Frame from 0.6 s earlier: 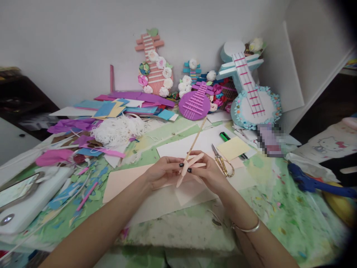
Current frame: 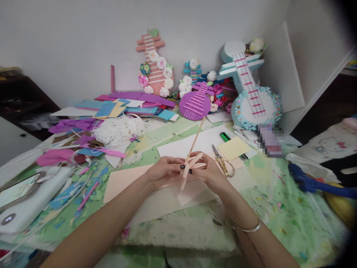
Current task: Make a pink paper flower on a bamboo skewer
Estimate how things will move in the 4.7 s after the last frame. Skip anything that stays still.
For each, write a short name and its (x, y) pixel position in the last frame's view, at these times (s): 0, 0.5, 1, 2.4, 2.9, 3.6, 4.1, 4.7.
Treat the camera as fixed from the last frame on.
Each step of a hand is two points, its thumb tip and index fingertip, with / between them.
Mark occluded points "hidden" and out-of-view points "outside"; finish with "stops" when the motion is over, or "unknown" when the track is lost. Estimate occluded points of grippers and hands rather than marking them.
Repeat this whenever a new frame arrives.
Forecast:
bamboo skewer: (196, 139) (197, 139) (197, 140) (197, 140) (197, 141) (205, 151) (208, 151) (236, 145)
pale pink paper flower: (189, 168) (189, 169) (189, 169) (189, 169) (188, 170) (189, 176) stops
left hand: (185, 169)/(186, 166) (185, 169)/(186, 167) (185, 170)/(187, 168) (186, 171)/(187, 168) (186, 171)/(187, 168) (188, 177)/(189, 175) (187, 175)/(190, 174) (186, 172)/(188, 170)
right hand: (191, 171)/(190, 158) (191, 172)/(191, 159) (191, 173)/(190, 159) (191, 174)/(190, 161) (190, 174)/(189, 160) (201, 158)/(197, 157) (203, 155)/(201, 155) (234, 142)/(230, 147)

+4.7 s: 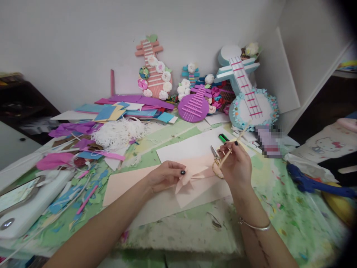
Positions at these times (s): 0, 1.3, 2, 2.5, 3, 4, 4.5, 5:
bamboo skewer: (233, 147) (203, 151) (199, 156) (198, 156) (195, 158) (195, 156) (197, 156) (194, 158)
left hand: (185, 174)/(186, 171) (189, 168)/(189, 165) (190, 172)/(190, 164) (190, 172)/(187, 164) (190, 174)/(187, 169) (187, 172)/(186, 167) (190, 175)/(190, 172) (186, 169)/(186, 166)
right hand: (231, 143)/(228, 148) (194, 163)/(193, 157) (191, 165)/(195, 165) (191, 165)/(196, 165) (189, 170)/(192, 165) (193, 163)/(195, 167) (192, 162)/(193, 163) (190, 172)/(194, 168)

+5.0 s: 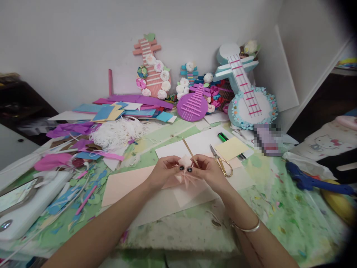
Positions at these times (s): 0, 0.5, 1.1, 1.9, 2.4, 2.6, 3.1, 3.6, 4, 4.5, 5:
bamboo skewer: (193, 157) (199, 152) (198, 153) (196, 155) (206, 149) (212, 151) (215, 149) (192, 164) stops
pale pink paper flower: (186, 171) (188, 171) (189, 174) (187, 174) (183, 176) stops
left hand: (185, 168)/(185, 165) (185, 170)/(181, 159) (186, 174)/(184, 160) (186, 174)/(184, 160) (185, 167)/(185, 165) stops
right hand: (188, 171)/(192, 168) (191, 164)/(194, 164) (190, 168)/(194, 166) (189, 166)/(192, 165) (202, 154)/(197, 153) (209, 152)/(205, 145) (212, 151)/(211, 147) (195, 164)/(187, 162) (197, 164)/(185, 158) (198, 165)/(181, 162) (199, 165)/(181, 163)

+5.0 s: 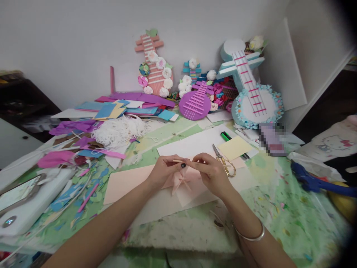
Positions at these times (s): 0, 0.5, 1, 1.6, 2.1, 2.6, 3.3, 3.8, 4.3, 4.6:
pale pink paper flower: (184, 177) (186, 176) (185, 177) (185, 178) (186, 176) (186, 175) (186, 173) (188, 170) (187, 167) (188, 166)
right hand: (202, 165)/(183, 162) (198, 164)/(189, 162) (197, 166)/(192, 166) (194, 166)/(194, 167) (193, 166)/(197, 168) (194, 165)/(199, 168) (192, 167)/(198, 167) (193, 167)/(198, 167) (194, 168)/(190, 165) (195, 165)/(191, 165)

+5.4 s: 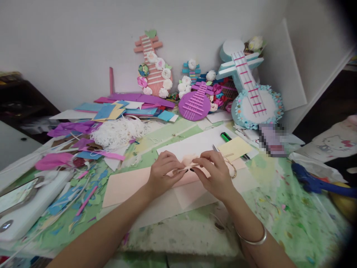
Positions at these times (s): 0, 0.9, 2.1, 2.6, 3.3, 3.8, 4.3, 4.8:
bamboo skewer: (202, 164) (201, 167) (201, 167) (199, 170) (197, 172) stops
pale pink paper flower: (189, 162) (188, 166) (187, 164) (185, 167) (183, 176) (182, 179) (182, 180) (185, 175)
left hand: (186, 169)/(185, 170) (187, 170)/(185, 171) (186, 171)/(183, 171) (184, 172)/(185, 173) (185, 167)/(187, 161) (186, 165)/(182, 167) (185, 166)/(181, 166) (185, 170)/(180, 157)
right hand: (197, 166)/(193, 164) (194, 169)/(188, 169) (196, 168)/(191, 168) (195, 168)/(191, 170) (194, 171)/(187, 172) stops

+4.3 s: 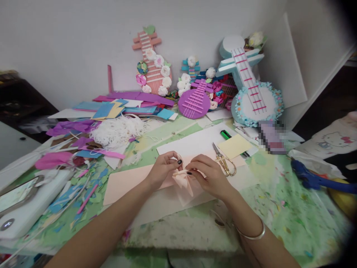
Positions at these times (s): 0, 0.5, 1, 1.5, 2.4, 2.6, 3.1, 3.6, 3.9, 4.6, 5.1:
pale pink paper flower: (182, 177) (185, 173) (186, 166) (186, 162) (186, 164) (186, 167) (187, 171) (187, 173) (186, 173) (184, 173) (183, 173)
left hand: (185, 163)/(181, 163) (185, 168)/(180, 155) (183, 169)/(182, 158) (184, 165)/(183, 164) (185, 167)/(183, 166) (184, 168)/(184, 168) (184, 171)/(181, 171) (185, 173)/(179, 174) (187, 173)/(182, 172) (189, 174)/(184, 173) (186, 173)/(182, 175)

